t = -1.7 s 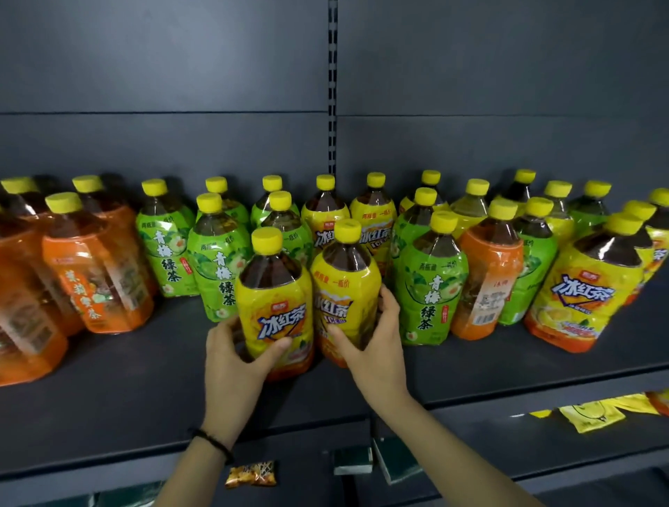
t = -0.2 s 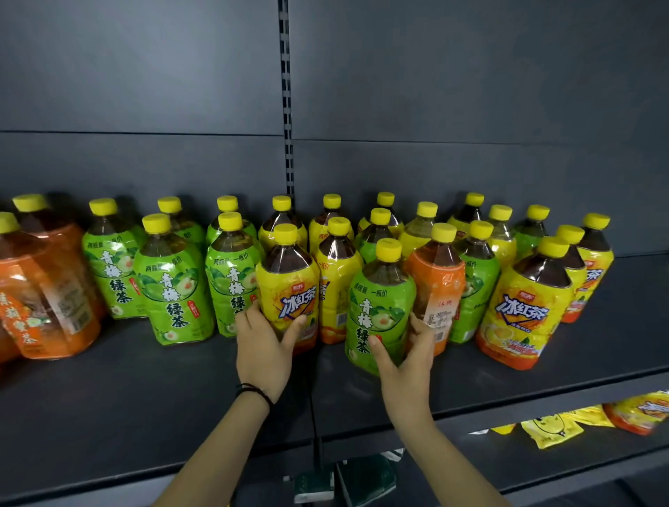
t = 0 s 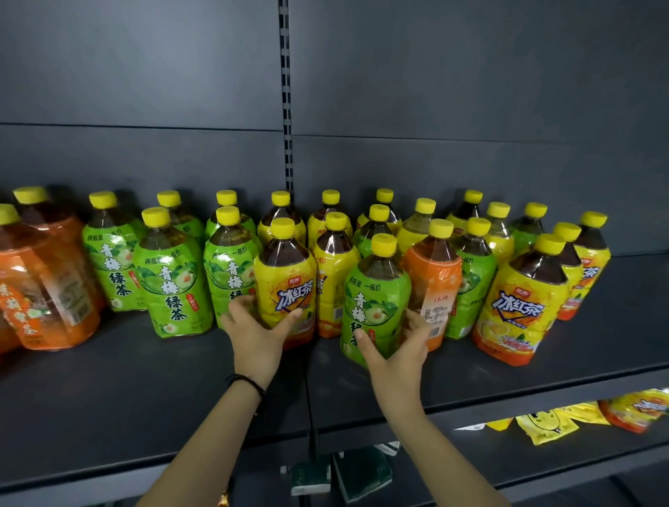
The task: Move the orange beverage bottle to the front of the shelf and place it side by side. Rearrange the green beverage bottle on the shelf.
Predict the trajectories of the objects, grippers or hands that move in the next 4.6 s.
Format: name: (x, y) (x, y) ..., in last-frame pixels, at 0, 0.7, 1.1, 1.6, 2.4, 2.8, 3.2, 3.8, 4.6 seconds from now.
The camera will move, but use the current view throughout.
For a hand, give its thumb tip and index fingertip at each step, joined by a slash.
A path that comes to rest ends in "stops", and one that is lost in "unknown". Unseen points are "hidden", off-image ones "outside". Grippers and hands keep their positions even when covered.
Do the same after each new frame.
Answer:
yellow-label iced black tea bottle: (285, 285) (279, 273) stops
green plum tea bottle: (375, 303) (342, 329) (316, 327) (309, 326) (307, 326) (307, 326) (305, 325) (276, 327) (275, 326)
orange jasmine honey tea bottle: (433, 284) (433, 284) (427, 287) (435, 295) (489, 311) (493, 310) (499, 307) (502, 326) (502, 326)
green plum tea bottle: (372, 232) (372, 232) (372, 232) (372, 232) (372, 232) (372, 232) (372, 232) (376, 263) (379, 275)
left hand: (299, 312)/(254, 299) (357, 372)/(321, 305) (330, 370)/(302, 313) (324, 366)/(293, 311) (322, 362)/(295, 317) (320, 364)/(297, 320) (316, 365)/(298, 324) (302, 372)/(266, 317) (290, 376)/(261, 312)
right hand: (355, 334)/(400, 308) (349, 354)/(357, 318) (415, 316)/(449, 305) (413, 321)/(463, 305) (480, 343)/(531, 322) (492, 341)/(529, 323) (496, 346)/(534, 335) (363, 284)/(400, 269) (365, 286)/(404, 276)

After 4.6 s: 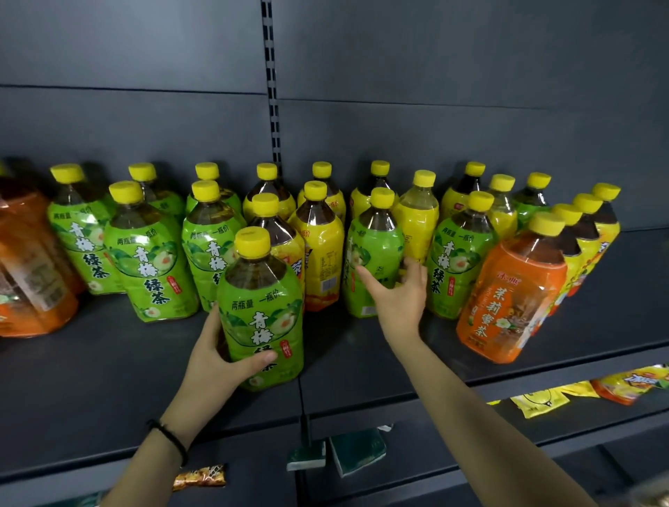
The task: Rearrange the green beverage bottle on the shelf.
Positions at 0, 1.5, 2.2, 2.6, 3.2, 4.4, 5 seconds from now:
yellow-label iced black tea bottle: (280, 240) (280, 240) (280, 240) (280, 240) (280, 240) (280, 240) (268, 272)
green plum tea bottle: (261, 310) (48, 343) (53, 275) (61, 268) (70, 234) stops
green plum tea bottle: (374, 254) (179, 327) (157, 316) (136, 308) (111, 294) (67, 298) (57, 301)
left hand: (277, 364)/(247, 295) (66, 395)/(18, 306) (70, 308)/(18, 280) (58, 309)/(22, 298) (83, 303)/(46, 291) (102, 353)/(13, 308) (96, 352)/(7, 333)
right hand: (359, 266)/(400, 254) (149, 365)/(214, 286) (137, 353)/(188, 280) (110, 345)/(171, 281) (93, 333)/(135, 275) (305, 276)/(323, 266) (249, 303)/(302, 272)

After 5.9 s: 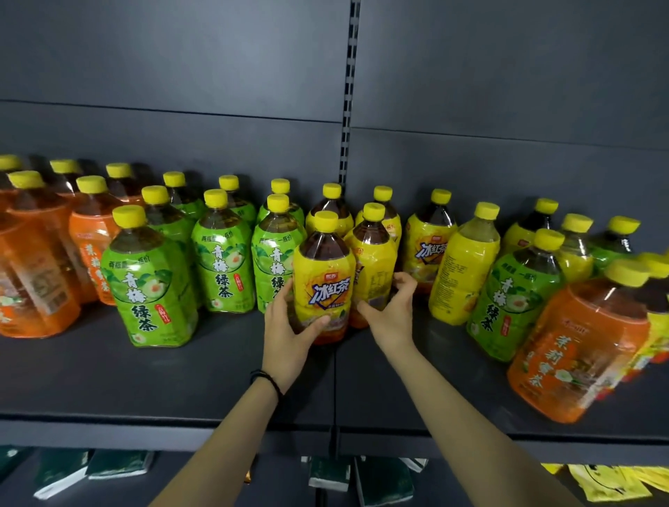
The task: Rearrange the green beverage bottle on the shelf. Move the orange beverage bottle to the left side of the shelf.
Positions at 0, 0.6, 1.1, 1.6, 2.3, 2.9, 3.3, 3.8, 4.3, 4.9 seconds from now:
yellow-label iced black tea bottle: (323, 280) (346, 266) (332, 255) (332, 256) stops
yellow-label iced black tea bottle: (372, 267) (400, 270) (385, 262) stops
orange jasmine honey tea bottle: (580, 343) (580, 343) (580, 343) (580, 343) (574, 343) (527, 339) (464, 344) (333, 359) (175, 359) (42, 324)
left hand: (330, 318)/(293, 279) (347, 297)/(318, 277) (349, 293)/(320, 264) (351, 295)/(333, 260) (333, 279)/(311, 258) (444, 327)/(424, 320) (547, 370)/(465, 301) (370, 379)/(310, 329) (181, 390)/(137, 317) (69, 339)/outside
right hand: (354, 300)/(391, 274) (402, 301)/(427, 271) (386, 291)/(401, 268) (389, 292)/(408, 268) (532, 387)/(570, 374) (550, 395)/(559, 354) (494, 395)/(485, 346) (364, 400)/(359, 342) (177, 411)/(197, 352) (205, 378)/(209, 349)

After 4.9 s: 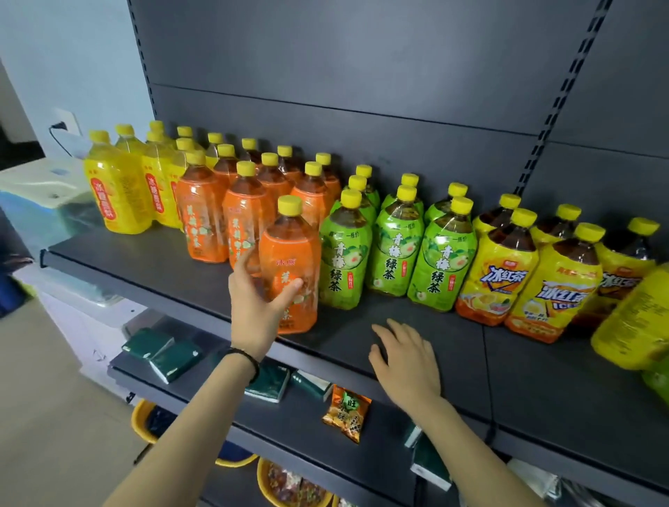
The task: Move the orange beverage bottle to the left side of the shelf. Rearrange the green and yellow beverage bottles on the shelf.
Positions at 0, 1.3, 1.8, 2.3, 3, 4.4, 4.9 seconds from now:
orange jasmine honey tea bottle: (290, 268) (294, 240) stops
green plum tea bottle: (660, 378) (660, 378) (660, 378) (660, 378) outside (664, 322) (664, 322)
yellow-label iced black tea bottle: outside outside outside outside outside outside (649, 404)
left hand: (308, 283)/(259, 247) (302, 317)/(300, 313) (456, 362)/(434, 340) outside outside/(668, 346) outside (665, 463)/(588, 385)
right hand: (375, 342)/(375, 319) (377, 337)/(377, 326) (541, 385)/(542, 358) outside outside outside outside

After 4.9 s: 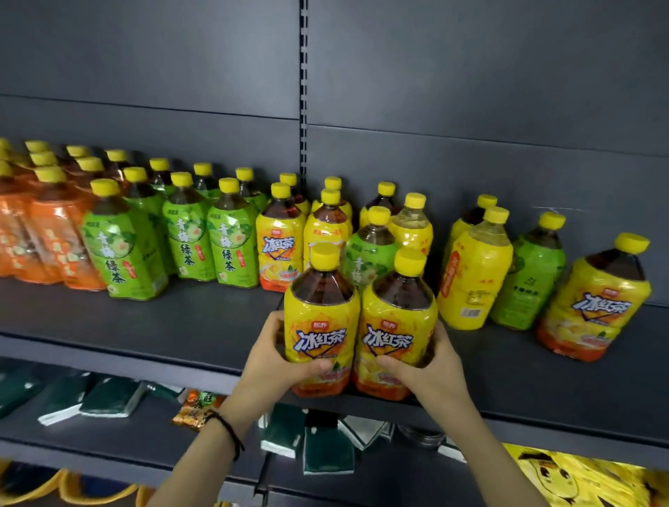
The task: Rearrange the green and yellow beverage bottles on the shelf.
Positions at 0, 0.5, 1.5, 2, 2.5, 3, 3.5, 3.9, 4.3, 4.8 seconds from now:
green plum tea bottle: (369, 252) (369, 252) (369, 252) (384, 271) (385, 298) (384, 310) (400, 299) (401, 295) (401, 296) (396, 297)
yellow-label iced black tea bottle: (321, 324) (247, 281) (260, 258) (265, 259) (273, 261) stops
yellow-label iced black tea bottle: (396, 327) (318, 291) (322, 268) stops
green plum tea bottle: (530, 274) (530, 274) (530, 274) (530, 274) (530, 274) (530, 274) (530, 274) (536, 270) (546, 300) (555, 327)
left hand: (332, 369)/(305, 322) (259, 320)/(249, 280) (270, 286)/(252, 258) (270, 289)/(254, 259) (279, 291)/(256, 263) (400, 314)/(371, 270) (427, 297)/(384, 265) (425, 295)/(383, 264) (431, 298)/(392, 264) (428, 341)/(380, 271)
right hand: (375, 359)/(411, 308) (300, 319)/(342, 284) (310, 292)/(351, 268) (354, 288)/(408, 271) (367, 324)/(409, 291) (402, 354)/(410, 326) (513, 298)/(556, 298) (501, 290)/(550, 283) (523, 333)/(547, 304) (527, 363)/(571, 315)

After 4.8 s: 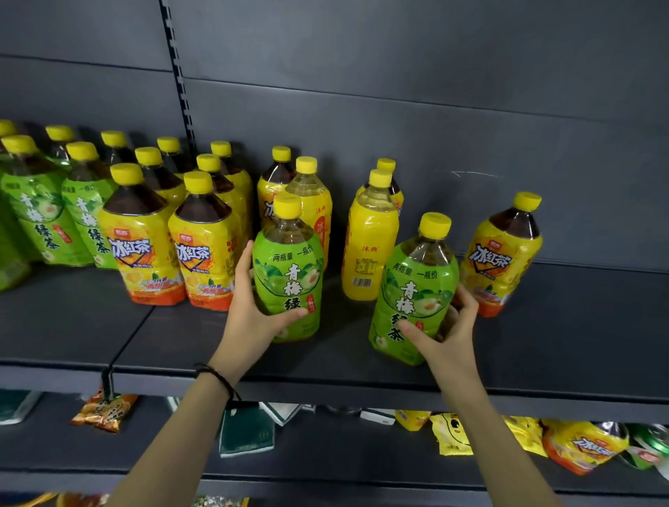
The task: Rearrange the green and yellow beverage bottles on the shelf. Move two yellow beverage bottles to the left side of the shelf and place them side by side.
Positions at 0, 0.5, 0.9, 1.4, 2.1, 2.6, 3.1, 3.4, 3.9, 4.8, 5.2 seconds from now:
green plum tea bottle: (287, 271) (197, 274) (36, 265) (7, 260) (57, 245) (65, 241) stops
green plum tea bottle: (415, 292) (270, 287) (75, 272) (8, 253) (42, 239) (68, 233) (68, 233) (68, 233) hidden hidden hidden
yellow pear drink bottle: (309, 204) (309, 204) (309, 204) (309, 204) (309, 204) (309, 204) (309, 204) (309, 204) (302, 222) (309, 245) (322, 280)
yellow pear drink bottle: (370, 237) (370, 237) (370, 237) (370, 237) (370, 237) (370, 237) (370, 237) (370, 237) (369, 239) (383, 264) (394, 280)
left hand: (307, 315)/(257, 243) (208, 321)/(142, 240) (19, 311)/outside outside outside outside outside (87, 303)/(86, 294) (304, 278)/(269, 233) (330, 269)/(288, 229) (351, 315)/(290, 261)
right hand: (398, 329)/(445, 278) (263, 330)/(306, 264) (75, 318)/(122, 249) outside/(76, 239) (43, 275)/(95, 250) (79, 275)/(101, 236) (98, 288)/(104, 279) (205, 305)/(210, 290) (347, 275)/(393, 247) (377, 296)/(394, 244) (385, 307)/(421, 255)

